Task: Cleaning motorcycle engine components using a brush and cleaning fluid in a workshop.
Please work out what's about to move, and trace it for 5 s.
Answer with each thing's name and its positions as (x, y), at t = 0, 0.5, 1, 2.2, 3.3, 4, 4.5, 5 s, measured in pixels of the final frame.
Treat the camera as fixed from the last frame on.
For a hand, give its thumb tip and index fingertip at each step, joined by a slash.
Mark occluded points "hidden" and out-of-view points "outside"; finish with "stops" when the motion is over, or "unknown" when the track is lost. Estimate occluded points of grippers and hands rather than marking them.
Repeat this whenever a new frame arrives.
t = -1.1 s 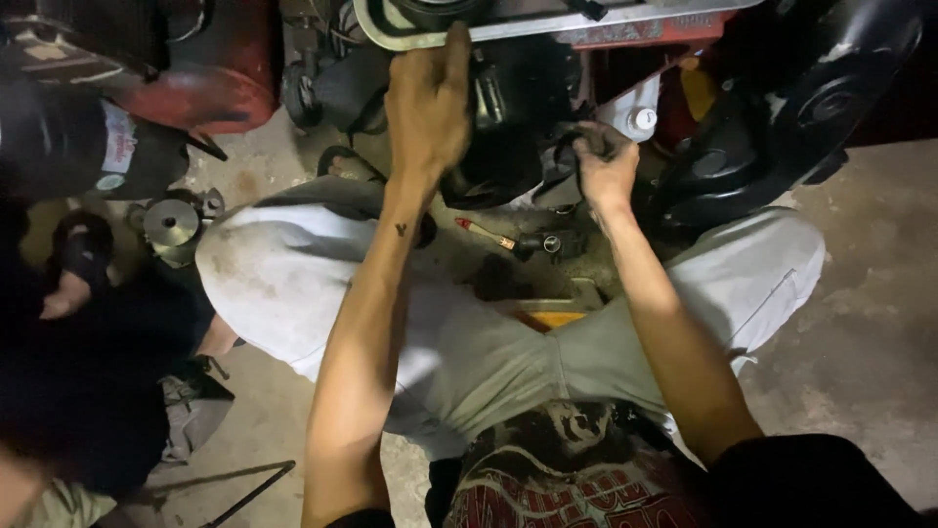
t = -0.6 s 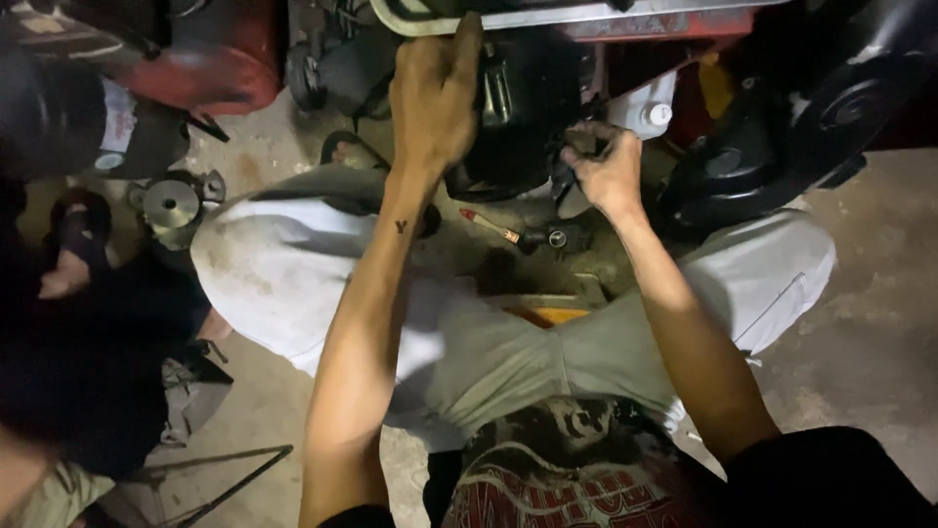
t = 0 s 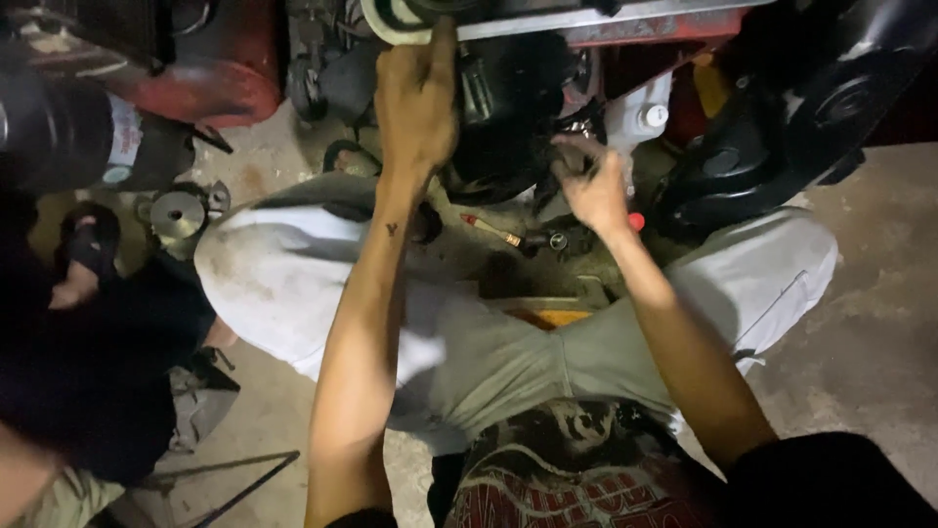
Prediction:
black engine housing: (501, 117) (501, 120) (491, 121) (498, 121) (492, 118) (492, 127) (497, 138) (491, 151)
left hand: (443, 29)/(440, 97) (441, 30)/(441, 92) (425, 33)/(425, 109) (441, 30)/(434, 102) (423, 24)/(424, 89) (429, 35)/(429, 101) (442, 53)/(454, 71) (450, 52)/(440, 109)
right hand: (556, 162)/(555, 142) (577, 151)/(578, 131) (570, 148)/(570, 135) (557, 153)/(561, 139) (563, 157)/(567, 136) (560, 177)/(562, 166) (550, 167)/(559, 162) (566, 185)/(560, 172)

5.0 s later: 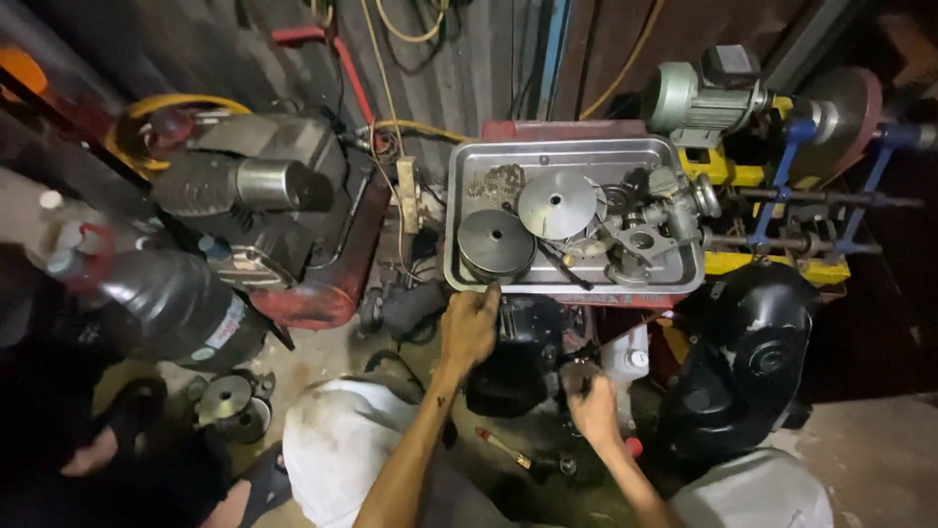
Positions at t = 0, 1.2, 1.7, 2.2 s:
black engine housing: (516, 355) (514, 370) (515, 375) (527, 379)
left hand: (495, 289)/(482, 321) (507, 308)/(495, 327) (509, 309)/(512, 287) (523, 322)/(518, 334)
right hand: (573, 383)/(568, 371) (552, 362)/(564, 335) (556, 341)/(529, 301) (541, 320)/(559, 292)

